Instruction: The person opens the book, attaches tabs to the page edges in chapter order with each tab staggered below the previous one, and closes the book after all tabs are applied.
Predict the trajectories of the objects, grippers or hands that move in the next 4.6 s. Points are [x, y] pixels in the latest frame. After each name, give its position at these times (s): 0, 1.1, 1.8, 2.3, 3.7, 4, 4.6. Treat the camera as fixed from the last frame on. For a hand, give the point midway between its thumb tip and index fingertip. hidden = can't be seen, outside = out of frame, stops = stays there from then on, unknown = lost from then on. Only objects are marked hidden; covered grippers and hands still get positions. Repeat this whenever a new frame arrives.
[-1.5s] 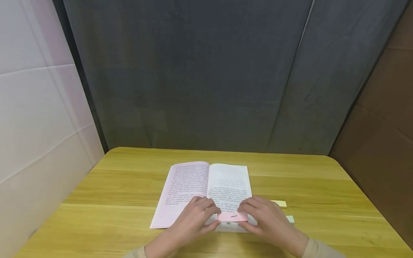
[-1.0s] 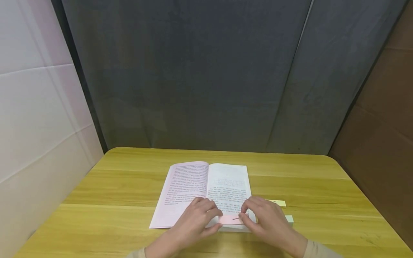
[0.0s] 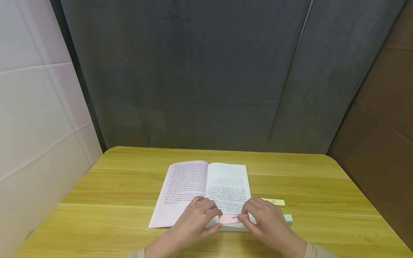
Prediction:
pink sticky tab pad: [232, 219] [231, 221] [229, 223] [226, 223] [206, 251] stops
single pink sticky tab: hidden [232, 218] [230, 222] [228, 219] [240, 198] [242, 195] [246, 186]
left hand: [212, 219] [211, 221] [210, 220] [205, 223] [183, 248] [183, 248] [201, 222]
right hand: [232, 216] [229, 220] [226, 225] [230, 221] [240, 199] [241, 197] [244, 187]

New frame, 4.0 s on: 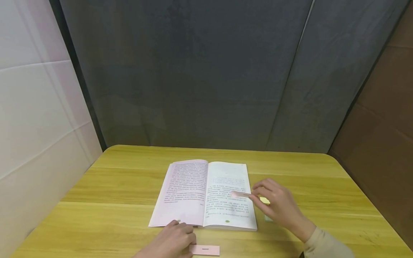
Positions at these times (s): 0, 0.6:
single pink sticky tab: [243, 194] [246, 185]
left hand: [183, 247] [201, 222]
right hand: [242, 197] [245, 187]

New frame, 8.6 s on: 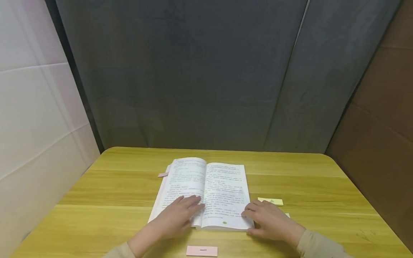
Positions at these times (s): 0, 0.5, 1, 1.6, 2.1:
left hand: [189, 211] [202, 214] [205, 215] [202, 212] [201, 210]

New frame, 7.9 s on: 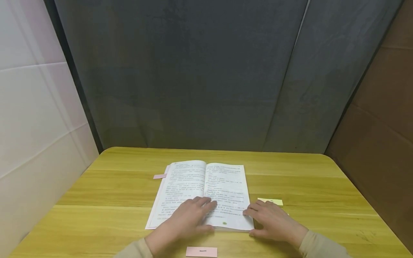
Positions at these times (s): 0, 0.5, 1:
left hand: [207, 214] [203, 212] [199, 210]

